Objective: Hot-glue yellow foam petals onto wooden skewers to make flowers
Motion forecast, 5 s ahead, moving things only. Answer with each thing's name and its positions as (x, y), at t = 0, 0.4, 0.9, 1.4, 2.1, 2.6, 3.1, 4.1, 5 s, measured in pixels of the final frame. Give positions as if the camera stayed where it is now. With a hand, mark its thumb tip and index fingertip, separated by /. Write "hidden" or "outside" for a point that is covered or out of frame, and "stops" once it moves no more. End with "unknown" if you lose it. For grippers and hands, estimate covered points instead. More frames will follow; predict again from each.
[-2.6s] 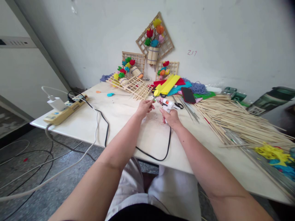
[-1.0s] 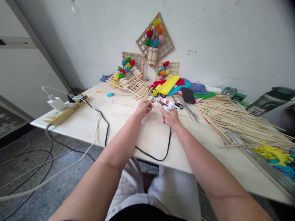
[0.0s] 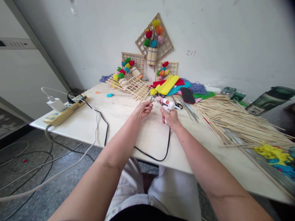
white hot glue gun: (168, 106) (168, 106) (167, 106) (168, 105) (168, 105) (162, 108) (157, 113) (162, 116) (162, 116)
yellow foam flower on a skewer: (153, 93) (154, 93) (155, 93) (156, 92) (156, 93) (149, 89) (153, 87) (168, 105) (169, 106)
left hand: (151, 102)/(152, 102) (152, 102)/(153, 102) (152, 101)/(153, 103) (153, 101)/(152, 103) (153, 101)/(152, 102) (148, 96)/(148, 99) (151, 95)/(152, 98) (158, 111)/(157, 112) (161, 110)/(160, 114)
right hand: (160, 108)/(162, 114) (160, 108)/(162, 114) (159, 108)/(161, 113) (160, 108)/(161, 113) (160, 108)/(161, 112) (157, 111)/(163, 111) (155, 116)/(160, 114) (166, 109)/(166, 100) (167, 107)/(169, 108)

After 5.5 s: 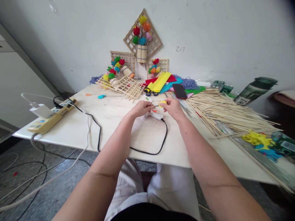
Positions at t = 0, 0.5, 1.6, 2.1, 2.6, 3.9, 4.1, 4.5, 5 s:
white hot glue gun: (155, 114) (155, 114) (155, 114) (155, 114) (155, 114) (150, 112) (150, 111) (163, 97) (161, 100)
yellow foam flower on a skewer: (162, 103) (162, 104) (162, 102) (162, 102) (162, 103) (142, 89) (141, 90) (143, 91) (145, 92)
left hand: (155, 107)/(153, 111) (155, 107)/(153, 111) (156, 106)/(153, 110) (155, 106)/(152, 111) (156, 107)/(153, 111) (139, 96)/(140, 99) (139, 97)/(140, 99) (141, 99)/(142, 100) (142, 100)/(143, 102)
right hand: (160, 104)/(162, 105) (159, 105)/(161, 106) (159, 103)/(159, 103) (159, 103)/(159, 103) (159, 102)/(159, 103) (153, 118)/(153, 110) (154, 115)/(155, 111) (156, 106)/(156, 104) (153, 103)/(156, 110)

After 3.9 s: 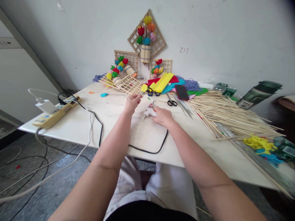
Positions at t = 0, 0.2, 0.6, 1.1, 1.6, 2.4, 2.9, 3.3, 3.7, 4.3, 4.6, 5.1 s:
white hot glue gun: (152, 112) (152, 111) (165, 97) (162, 100) stops
yellow foam flower on a skewer: (144, 88) (143, 89) (146, 91) (148, 92) stops
right hand: (154, 117)/(155, 110) (155, 115)/(156, 111) (158, 106)/(158, 103) (155, 103)/(157, 109) stops

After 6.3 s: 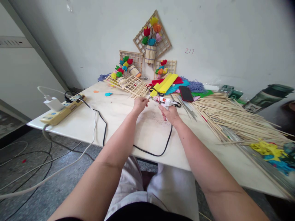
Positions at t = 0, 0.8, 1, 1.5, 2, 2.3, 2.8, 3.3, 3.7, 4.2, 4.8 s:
white hot glue gun: (166, 102) (166, 102) (166, 102) (166, 102) (165, 102) (165, 102) (165, 103) (165, 102) (163, 103) (155, 110) (157, 113)
left hand: (148, 99)/(149, 103) (149, 99)/(150, 103) (150, 99)/(150, 103) (149, 99)/(149, 102) (149, 99)/(149, 101) (150, 99)/(150, 101) (150, 99)/(149, 101) (149, 99)/(150, 102) (146, 98)/(147, 103) (149, 97)/(150, 99) (154, 102)/(154, 104)
right hand: (158, 106)/(161, 110) (158, 106)/(161, 110) (158, 106)/(161, 111) (159, 105)/(161, 110) (158, 106)/(160, 110) (157, 106)/(159, 110) (158, 106)/(159, 109) (158, 106)/(159, 109) (157, 107)/(160, 109) (155, 114)/(160, 112) (161, 110)/(161, 110)

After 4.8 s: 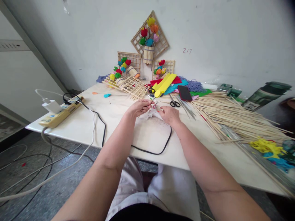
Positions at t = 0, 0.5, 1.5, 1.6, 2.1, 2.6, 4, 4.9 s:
right hand: (160, 110)/(160, 110) (160, 92)/(159, 102) (157, 96)/(158, 100) (157, 96)/(157, 100) (155, 98)/(155, 102) (156, 97)/(156, 101) (156, 98)/(156, 102) (157, 99)/(157, 103)

